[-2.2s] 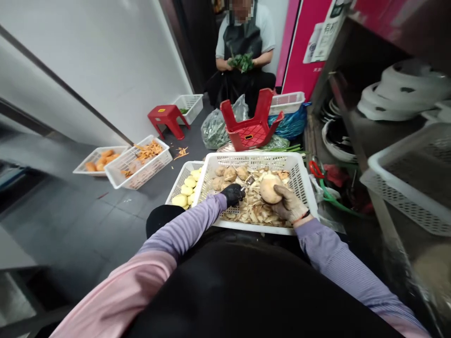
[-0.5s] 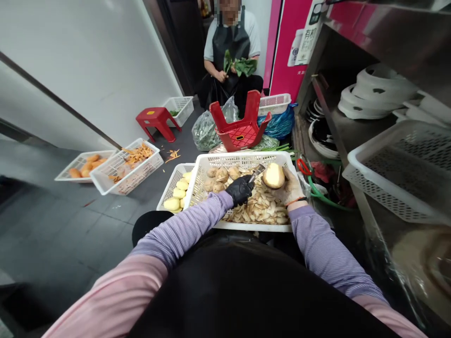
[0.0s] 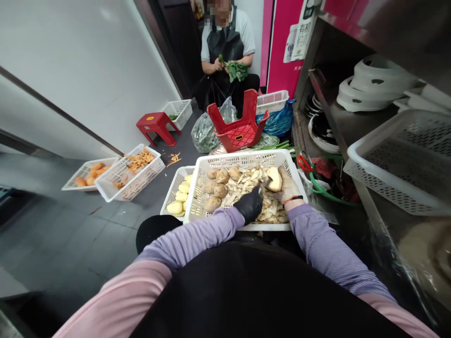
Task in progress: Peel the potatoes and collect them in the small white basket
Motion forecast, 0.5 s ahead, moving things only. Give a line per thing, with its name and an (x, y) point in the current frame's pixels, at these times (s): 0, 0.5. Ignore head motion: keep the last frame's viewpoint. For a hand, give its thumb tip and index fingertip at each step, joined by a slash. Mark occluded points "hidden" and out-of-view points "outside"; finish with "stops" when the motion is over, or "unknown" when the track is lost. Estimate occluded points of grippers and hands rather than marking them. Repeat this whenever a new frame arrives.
metal vegetable peeler: (262, 185) (270, 203)
right hand: (281, 163)/(274, 165) (294, 164)/(285, 166)

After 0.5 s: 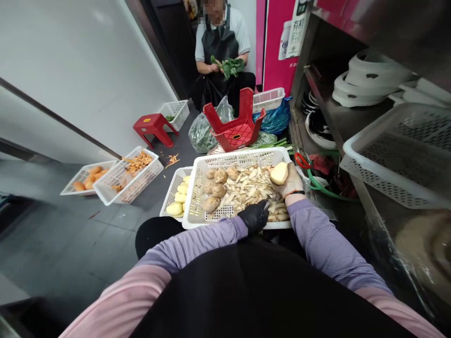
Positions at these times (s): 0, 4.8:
metal vegetable peeler: (268, 202) (265, 168)
left hand: (265, 200)/(266, 193) (263, 186)/(261, 178)
right hand: (292, 163)/(283, 164) (279, 163)/(275, 163)

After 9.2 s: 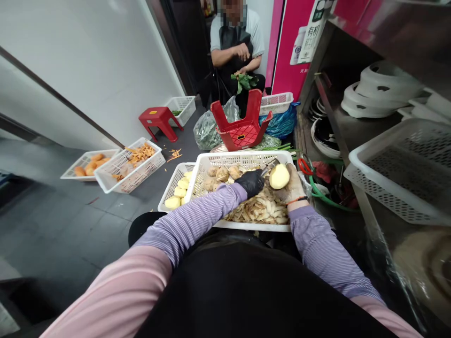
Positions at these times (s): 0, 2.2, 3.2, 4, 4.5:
metal vegetable peeler: (268, 167) (215, 194) (227, 194) (242, 187) (231, 174)
oblong potato: (235, 172) hidden (249, 190) stops
left hand: (263, 181)/(263, 176) (217, 208)/(218, 206) (220, 191)/(226, 185) (228, 174)/(229, 174) (228, 176)/(229, 174)
right hand: (288, 164)/(280, 165) (225, 176)/(226, 167) (247, 200)/(250, 185) (248, 203)/(252, 190) (247, 199)/(248, 185)

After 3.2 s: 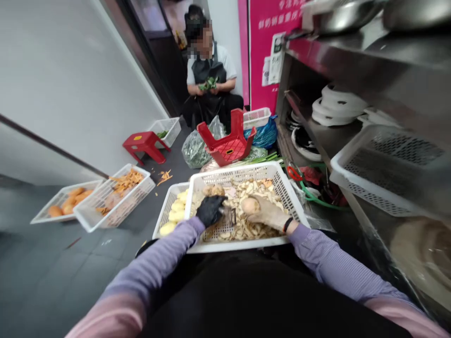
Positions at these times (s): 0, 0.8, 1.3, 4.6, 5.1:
metal vegetable peeler: (228, 212) (242, 202) (228, 191) (255, 186) (239, 185)
oblong potato: (250, 206) (249, 206) (248, 207) hidden (261, 199)
left hand: (220, 210)/(225, 202) (226, 191)/(226, 191) (225, 193)/(227, 191) (256, 202)/(252, 185) (239, 200)/(239, 186)

